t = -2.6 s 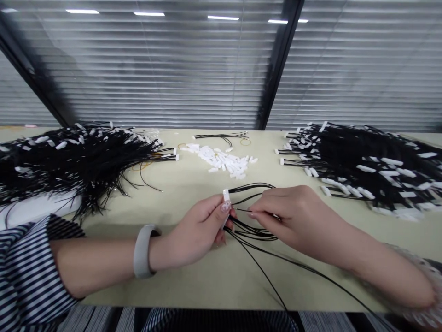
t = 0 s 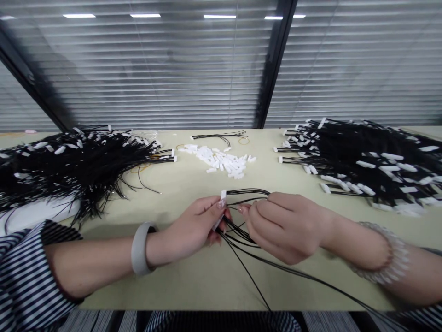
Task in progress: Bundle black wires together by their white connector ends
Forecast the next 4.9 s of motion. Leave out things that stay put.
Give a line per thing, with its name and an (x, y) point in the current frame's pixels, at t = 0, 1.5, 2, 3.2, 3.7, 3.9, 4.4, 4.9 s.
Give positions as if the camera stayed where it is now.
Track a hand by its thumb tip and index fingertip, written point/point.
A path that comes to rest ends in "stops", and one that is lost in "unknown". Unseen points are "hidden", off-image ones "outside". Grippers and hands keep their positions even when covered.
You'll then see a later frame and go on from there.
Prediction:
black wire bundle with white connectors: (240, 231) (240, 201) (245, 209) (239, 200) (243, 199) (246, 203) stops
left hand: (228, 199)/(228, 220) (209, 185)/(216, 198) (217, 192)/(221, 207) (213, 187)/(218, 202) (211, 190)/(219, 202) (212, 193)/(220, 203) (211, 190)/(220, 202) (216, 191)/(222, 206)
right hand: (250, 231)/(251, 224) (270, 177)/(269, 184) (265, 180)/(265, 174) (253, 218)/(258, 231) (239, 226)/(249, 242) (234, 231)/(249, 251) (242, 232)/(243, 241) (235, 228)/(251, 250)

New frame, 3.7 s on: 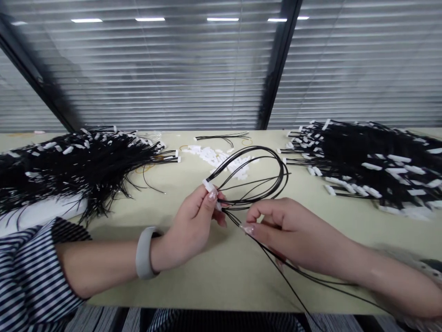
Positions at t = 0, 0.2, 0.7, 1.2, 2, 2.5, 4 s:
right hand: (243, 226)/(254, 242) (239, 231)/(254, 251) (247, 232)/(247, 242) (239, 228)/(255, 250) (245, 225)/(246, 243) (240, 220)/(245, 241) (261, 235)/(270, 250)

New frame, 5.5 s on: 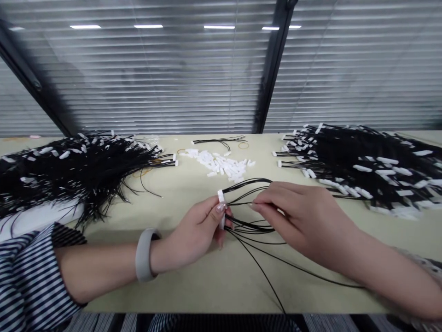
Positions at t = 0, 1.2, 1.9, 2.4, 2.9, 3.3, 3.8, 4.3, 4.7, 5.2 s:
black wire bundle with white connectors: (247, 221) (248, 228) (247, 229) (249, 231) (249, 232) (249, 231) (248, 233) (247, 233) (247, 228) (241, 197)
left hand: (226, 202)/(229, 219) (228, 208)/(231, 224) (228, 208)/(230, 225) (230, 210)/(231, 227) (231, 208)/(228, 228) (231, 208)/(229, 227) (232, 209)/(228, 229) (232, 210)/(229, 228) (229, 205)/(229, 222) (209, 188)/(215, 199)
right hand: (262, 206)/(260, 214) (263, 207)/(271, 223) (257, 210)/(264, 224) (250, 212)/(255, 226) (252, 212)/(256, 227) (253, 210)/(250, 221) (245, 213)/(248, 227) (245, 212)/(250, 226) (254, 205)/(253, 216) (271, 217)/(285, 227)

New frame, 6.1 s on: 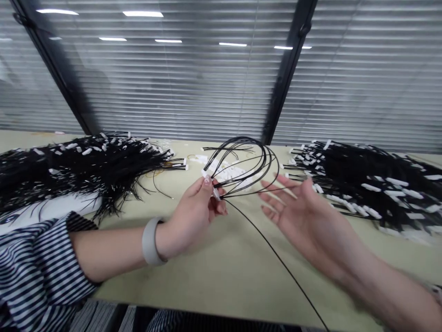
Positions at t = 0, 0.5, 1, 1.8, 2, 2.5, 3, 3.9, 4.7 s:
black wire bundle with white connectors: (243, 179) (252, 199) (256, 230) (256, 229) (256, 231) (257, 238) (247, 197) (256, 223) (258, 227)
left hand: (213, 179)/(217, 188) (222, 193)/(226, 204) (235, 208)/(237, 226) (237, 210)/(238, 227) (238, 211)/(238, 228) (243, 217)/(241, 233) (224, 193)/(229, 206) (234, 206)/(236, 223) (236, 209)/(238, 226)
right hand: (303, 178)/(273, 181) (431, 143)/(358, 146) (266, 217)/(264, 228) (267, 216)/(263, 226) (266, 219)/(267, 231) (258, 222)/(261, 234) (268, 249)/(251, 261) (268, 210)/(261, 213) (264, 211)/(259, 218)

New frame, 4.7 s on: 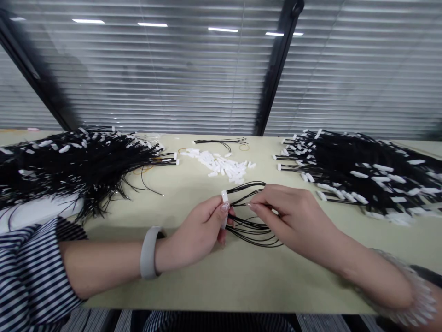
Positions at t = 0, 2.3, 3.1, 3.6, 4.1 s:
black wire bundle with white connectors: (251, 221) (390, 118) hidden hidden hidden
black wire bundle with white connector: hidden hidden hidden outside (318, 77)
left hand: (228, 204)/(231, 221) (215, 256)/(247, 215) (163, 144)/(160, 141) unknown
right hand: (257, 204)/(252, 212) (397, 111)/(387, 109) (359, 137)/(375, 124) (252, 134)/(246, 101) (269, 94)/(261, 122)

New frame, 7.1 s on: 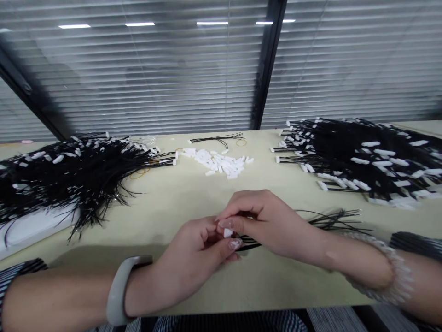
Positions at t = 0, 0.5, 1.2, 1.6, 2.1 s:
black wire bundle with white connector: (307, 226) (282, 253) (257, 249) (273, 241) (271, 245)
small white connector: (228, 231) (232, 250) (230, 242) (230, 244) (224, 222)
left hand: (239, 240)/(240, 250) (237, 252)/(245, 254) (235, 247)/(237, 250) (236, 247)/(237, 254) (234, 231)/(226, 246)
right hand: (224, 223)/(218, 229) (255, 250)/(256, 259) (256, 237)/(262, 248) (245, 243)/(256, 256) (259, 214)/(262, 223)

